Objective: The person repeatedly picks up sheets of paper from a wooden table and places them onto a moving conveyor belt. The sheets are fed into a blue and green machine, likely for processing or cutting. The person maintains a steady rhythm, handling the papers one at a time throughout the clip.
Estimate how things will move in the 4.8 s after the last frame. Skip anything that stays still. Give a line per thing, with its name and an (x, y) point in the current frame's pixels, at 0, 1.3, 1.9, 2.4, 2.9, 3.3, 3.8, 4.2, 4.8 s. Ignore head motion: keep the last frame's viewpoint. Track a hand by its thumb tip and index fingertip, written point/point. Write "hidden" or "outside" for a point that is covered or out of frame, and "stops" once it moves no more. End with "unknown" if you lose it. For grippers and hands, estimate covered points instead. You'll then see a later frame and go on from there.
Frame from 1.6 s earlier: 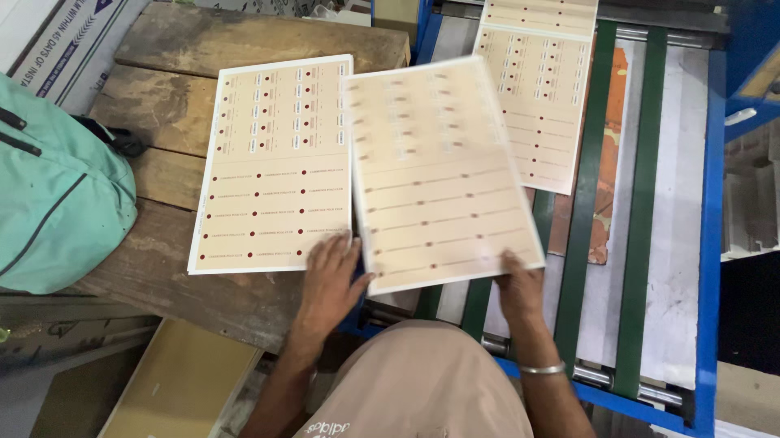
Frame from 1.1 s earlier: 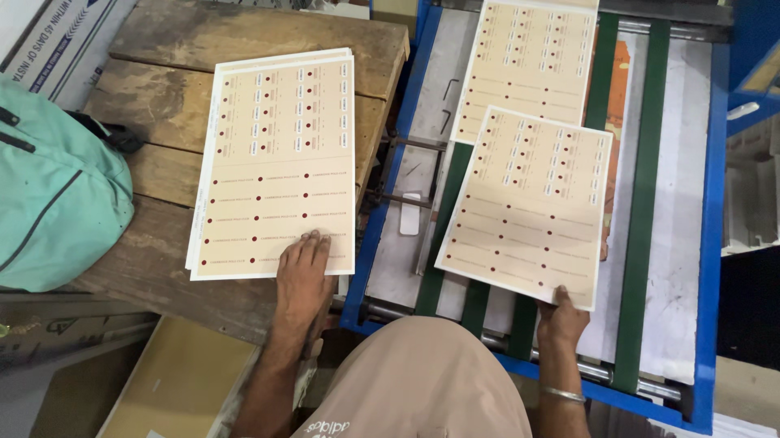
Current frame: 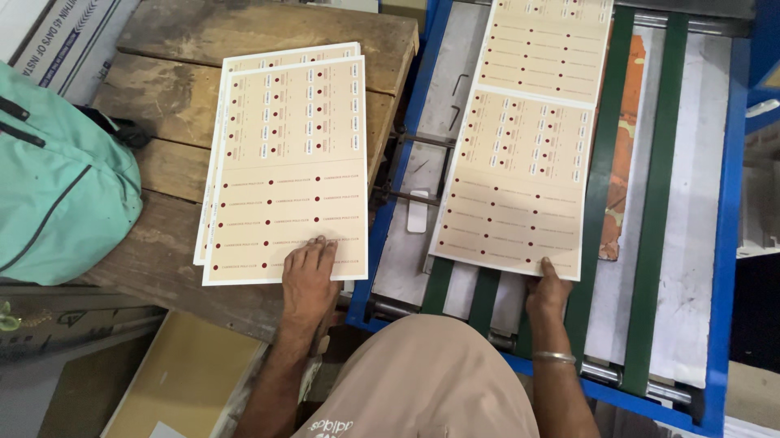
beige printed sheet: (518, 176) (531, 55) stops
beige printed sheet: (290, 168) (286, 172) (356, 186) (474, 184) (506, 201) (512, 170) (517, 141) (524, 109) (540, 34)
beige printed sheet: hidden hidden (249, 166) (249, 166) (289, 154) stops
left hand: (333, 271)/(332, 242) (318, 278)/(329, 246) (425, 333)/(433, 288) (417, 303)/(405, 257) (339, 258)/(342, 237) (334, 269)/(339, 242) (331, 264)/(336, 241) (333, 270)/(336, 239) (325, 279)/(325, 241)
right hand: (544, 260)/(553, 257) (499, 259)/(490, 255) (451, 259)/(445, 245) (523, 274)/(533, 259) (539, 302)/(552, 294) (539, 264)/(552, 256) (539, 231)/(547, 224) (543, 198)/(537, 198) (511, 220)/(505, 220)

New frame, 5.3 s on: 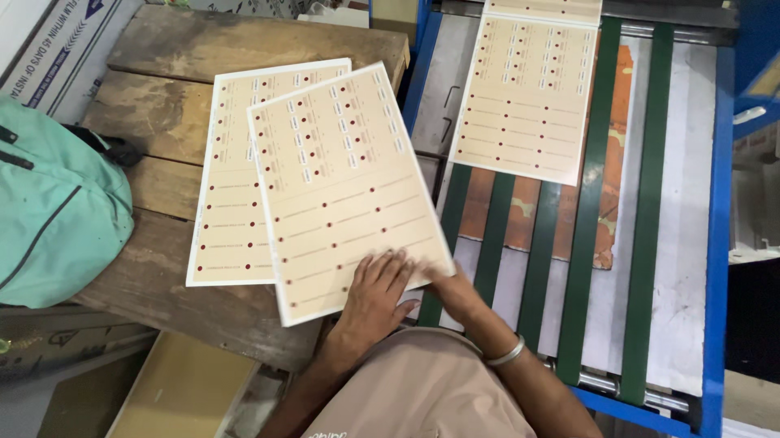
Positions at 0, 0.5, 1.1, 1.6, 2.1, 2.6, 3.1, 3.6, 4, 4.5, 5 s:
beige printed sheet: (345, 189) (520, 191) (504, 202) (510, 179) (523, 53) stops
beige printed sheet: (234, 176) (234, 176) (277, 170) (269, 174) (268, 184) (266, 184) (347, 195) (512, 183) (503, 216) (496, 197) (506, 171)
beige printed sheet: hidden hidden hidden hidden hidden hidden (252, 177) (252, 177) (279, 164) (276, 169) (279, 173)
left hand: (412, 304)/(408, 264) (332, 284)/(315, 250) (313, 280)/(317, 257) (309, 285)/(317, 260) (312, 288)/(315, 261) (314, 292)/(307, 260) (400, 297)/(398, 258) (344, 284)/(323, 248) (327, 278)/(318, 253) (325, 277)/(317, 259) (315, 282)/(317, 261)
right hand: (424, 265)/(417, 252) (566, 274)/(571, 269) (545, 288)/(557, 286) (545, 256)/(552, 248) (599, 174)/(596, 172) (614, 154)/(619, 139) (406, 279)/(399, 260) (559, 265)/(566, 259) (540, 313)/(547, 314) (539, 289)/(548, 289) (539, 258)/(535, 254)

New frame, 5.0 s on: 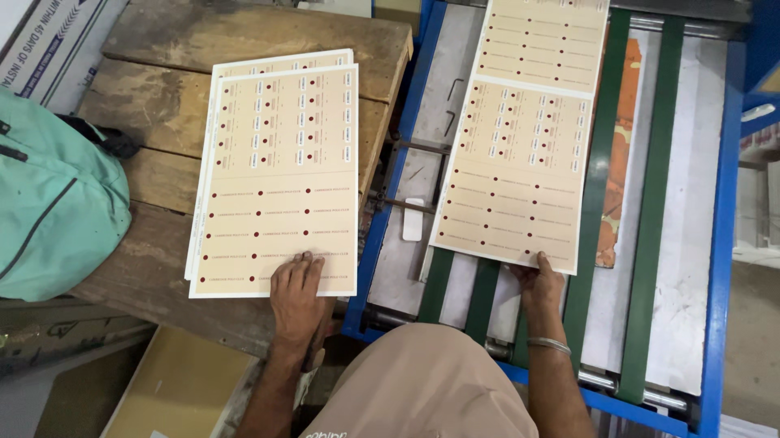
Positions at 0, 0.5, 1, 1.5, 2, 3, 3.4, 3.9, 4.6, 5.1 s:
beige printed sheet: (514, 170) (566, 45) stops
beige printed sheet: (280, 175) (277, 176) (272, 177) (379, 199) (530, 210) (518, 200) (530, 178) (553, 31) stops
beige printed sheet: hidden hidden hidden (256, 176) (256, 176) (278, 181) (279, 180) (282, 178) (268, 180) (369, 203)
left hand: (317, 280)/(319, 259) (319, 288)/(319, 257) (306, 274)/(306, 243) (393, 287)/(378, 250) (329, 277)/(315, 247) (319, 278)/(319, 256) (317, 274)/(318, 256) (326, 277)/(316, 255) (279, 268)/(277, 243) (411, 299)/(399, 260)
right hand: (542, 253)/(538, 249) (535, 268)/(527, 267) (443, 266)/(434, 257) (455, 249)/(454, 236) (562, 289)/(572, 282) (537, 264)/(552, 256) (539, 251)/(533, 249) (536, 271)/(525, 272) (492, 268)/(483, 264) (446, 257)/(439, 248)

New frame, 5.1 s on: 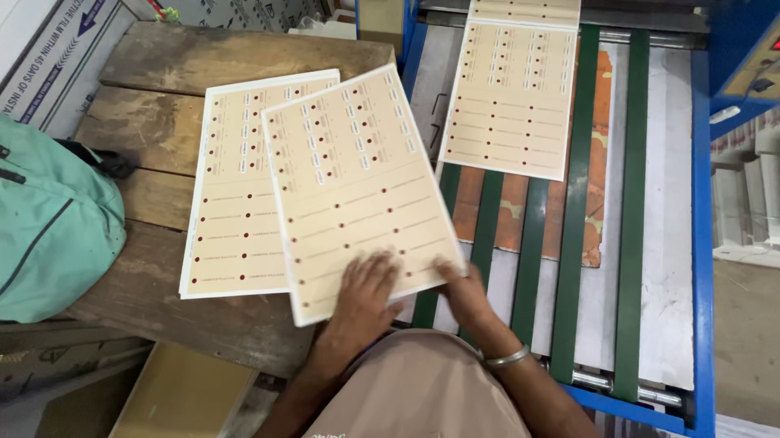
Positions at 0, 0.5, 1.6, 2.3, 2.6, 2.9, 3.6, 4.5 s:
beige printed sheet: (357, 191) (508, 198) (495, 166) (504, 121) stops
beige printed sheet: (234, 189) (234, 189) (276, 174) (274, 176) (274, 173) (344, 188) (515, 191) (495, 191)
beige printed sheet: hidden hidden hidden hidden hidden (242, 167) (242, 167) (266, 173)
left hand: (406, 303)/(393, 265) (322, 287)/(307, 255) (314, 287)/(311, 263) (308, 295)/(308, 267) (288, 277)/(291, 246) (396, 292)/(394, 257) (320, 279)/(307, 252) (321, 280)/(312, 257)
right hand: (439, 261)/(433, 253) (559, 277)/(566, 269) (540, 244)/(548, 240) (521, 251)/(517, 250) (472, 252)/(464, 245) (407, 279)/(398, 260) (563, 271)/(570, 262) (527, 271)/(533, 266)

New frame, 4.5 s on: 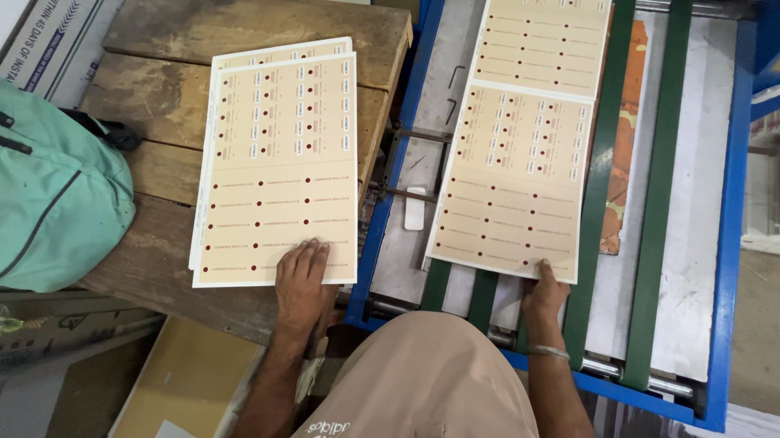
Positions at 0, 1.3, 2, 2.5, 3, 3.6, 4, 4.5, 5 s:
beige printed sheet: (516, 179) (561, 111) stops
beige printed sheet: (282, 167) (310, 205) (538, 233) (581, 270) (562, 209) (510, 148) (507, 18) stops
beige printed sheet: hidden (217, 174) (217, 174) (293, 166) (294, 163) (283, 159) (283, 155) (285, 152) (377, 154)
left hand: (334, 267)/(325, 244) (374, 271)/(371, 239) (338, 266)/(325, 238) (339, 264)/(326, 241) (336, 263)/(327, 240) (331, 262)/(322, 237) (332, 261)/(322, 239) (307, 255)/(309, 224) (419, 275)/(408, 237)
right hand: (543, 261)/(550, 256) (427, 283)/(415, 270) (568, 298)/(569, 296) (552, 341)/(545, 339) (544, 296)/(539, 294) (547, 262)/(540, 260) (544, 267)/(536, 264) (505, 249)/(497, 244) (471, 243)/(464, 235)

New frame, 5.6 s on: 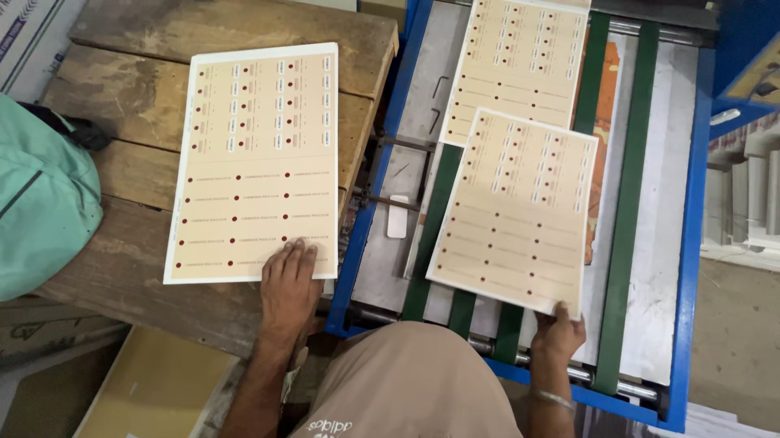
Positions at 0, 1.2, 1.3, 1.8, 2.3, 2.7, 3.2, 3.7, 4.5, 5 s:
beige printed sheet: (518, 207) (488, 175) (487, 169) (475, 73) stops
beige printed sheet: (256, 162) (262, 169) (263, 170) (264, 171) (340, 168) (472, 161) (505, 208) (488, 222) (494, 180) (496, 152)
beige printed sheet: hidden hidden hidden hidden (216, 168) (254, 164) (260, 164) (262, 171) (259, 174) (255, 180)
left hand: (317, 271)/(311, 246) (313, 288)/(314, 259) (312, 288)/(314, 260) (298, 290)/(300, 255) (401, 293)/(397, 248) (338, 284)/(319, 247) (323, 287)/(317, 249) (316, 279)/(311, 253) (304, 285)/(310, 256) (312, 295)/(308, 256)
right hand: (561, 302)/(567, 296) (538, 266)/(538, 261) (541, 261)/(536, 257) (522, 275)/(521, 270) (407, 268)/(398, 260) (528, 256)/(535, 244) (533, 299)/(537, 295) (515, 318)/(515, 317) (519, 279)/(508, 280) (503, 281)/(495, 280)

